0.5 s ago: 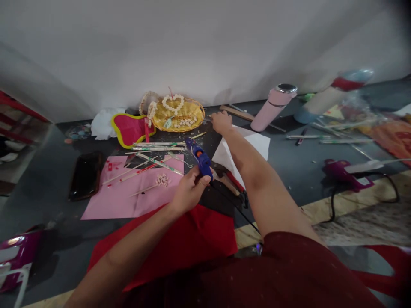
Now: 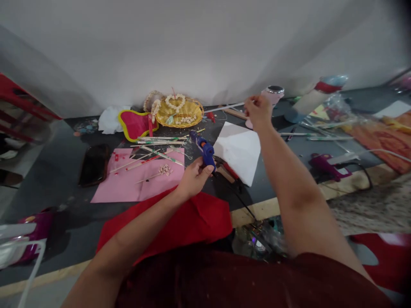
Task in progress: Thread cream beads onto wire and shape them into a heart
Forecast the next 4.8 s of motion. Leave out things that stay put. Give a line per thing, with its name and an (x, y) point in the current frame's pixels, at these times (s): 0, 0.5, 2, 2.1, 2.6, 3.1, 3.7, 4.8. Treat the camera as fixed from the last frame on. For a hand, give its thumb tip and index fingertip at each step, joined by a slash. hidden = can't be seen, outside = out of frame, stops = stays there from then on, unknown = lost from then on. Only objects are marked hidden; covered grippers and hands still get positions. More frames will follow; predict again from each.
blue hot glue gun: (206, 150) (195, 158) (204, 155) (205, 155) (205, 156) (205, 153) (228, 139) (225, 149)
long translucent glue stick: (226, 107) hidden (272, 180) (273, 181) (224, 157) (264, 159) (274, 157) (266, 155)
left hand: (214, 165)/(214, 164) (206, 177)/(205, 174) (212, 179)/(204, 183) (215, 180)/(206, 183) (216, 179)/(207, 182) (217, 171)/(212, 174) (227, 169)/(226, 167) (153, 168)/(158, 158)

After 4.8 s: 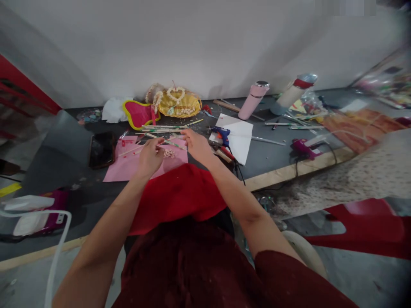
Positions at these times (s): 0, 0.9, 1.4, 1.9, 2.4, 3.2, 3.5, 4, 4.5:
left hand: (161, 150)/(165, 141) (159, 156)/(161, 157) (160, 158)/(161, 160) (159, 153)/(161, 153) (160, 152)/(163, 150) (160, 153)/(162, 150) (162, 154)/(165, 152) (168, 154)/(170, 154) (169, 152)/(170, 152)
right hand: (188, 139)/(181, 134) (180, 149)/(176, 149) (185, 144)/(179, 142) (183, 144)/(180, 144) (183, 148)/(178, 146) (179, 154)/(175, 154) (176, 151)/(174, 152) (172, 152)/(171, 153) (173, 152)/(170, 152)

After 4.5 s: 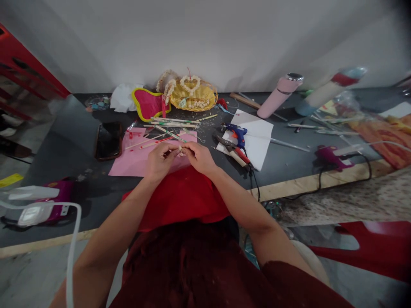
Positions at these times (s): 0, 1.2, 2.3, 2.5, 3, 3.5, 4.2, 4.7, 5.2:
right hand: (183, 150)/(180, 150) (183, 150)/(181, 152) (182, 149)/(182, 154) (181, 151)/(181, 153) (181, 151)/(181, 153) (182, 151)/(181, 153) (189, 147)/(186, 148) (190, 148)/(187, 145) (235, 158)/(236, 153)

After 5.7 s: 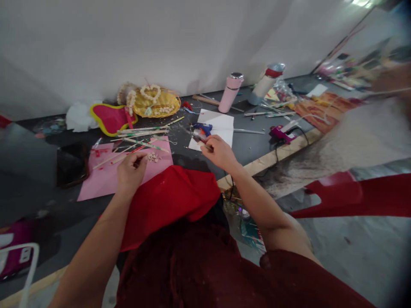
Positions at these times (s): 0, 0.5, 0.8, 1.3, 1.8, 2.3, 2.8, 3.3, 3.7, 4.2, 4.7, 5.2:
metal snips with red and cream handles: (202, 141) (171, 145) (158, 151) (150, 151) (169, 140) (166, 143) (176, 147) stops
thin pale craft stick: (146, 155) (134, 149) (131, 149) (131, 150) (130, 149) (136, 152) (132, 151) (137, 154) (149, 154) stops
left hand: (146, 158)/(147, 156) (135, 152)/(135, 151) (131, 151)/(131, 151) (136, 152)/(134, 154) (131, 151)/(132, 151) (136, 154)/(138, 153) (132, 151)/(133, 151) (133, 151)/(132, 153) (149, 158)/(151, 156) (147, 159)/(151, 151) (150, 158)/(153, 155) (152, 158)/(154, 156)
right hand: (202, 148)/(204, 149) (176, 157)/(169, 146) (173, 164)/(165, 155) (170, 163)/(161, 155) (178, 155)/(176, 146) (169, 153)/(164, 150) (160, 157)/(156, 157) (153, 153)/(154, 152) (155, 154)/(153, 153) (153, 154)/(155, 152) (151, 156)/(155, 154) (151, 155)/(154, 156)

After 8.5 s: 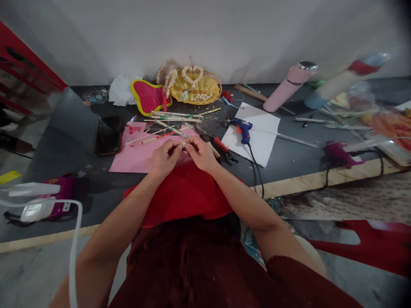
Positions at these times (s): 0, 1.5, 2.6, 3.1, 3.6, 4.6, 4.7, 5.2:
metal snips with red and cream handles: (213, 142) (213, 142) (213, 142) (213, 142) (213, 142) (209, 141) (210, 141) (205, 132)
thin pale craft stick: (182, 145) (182, 144) (182, 144) (179, 144) (177, 144) (176, 143) (176, 143) (170, 136)
left hand: (182, 146)/(183, 147) (182, 146)/(183, 146) (182, 146)/(183, 147) (181, 145)/(182, 146) (180, 145)/(181, 146) (178, 145)/(180, 147) (178, 144)/(180, 146) (171, 138)/(173, 141)
right hand: (185, 144)/(185, 146) (185, 144)/(184, 146) (185, 144)/(184, 147) (188, 143)/(188, 145) (190, 143)/(190, 145) (209, 150)/(213, 147) (212, 147)/(213, 147) (205, 148)/(200, 138)

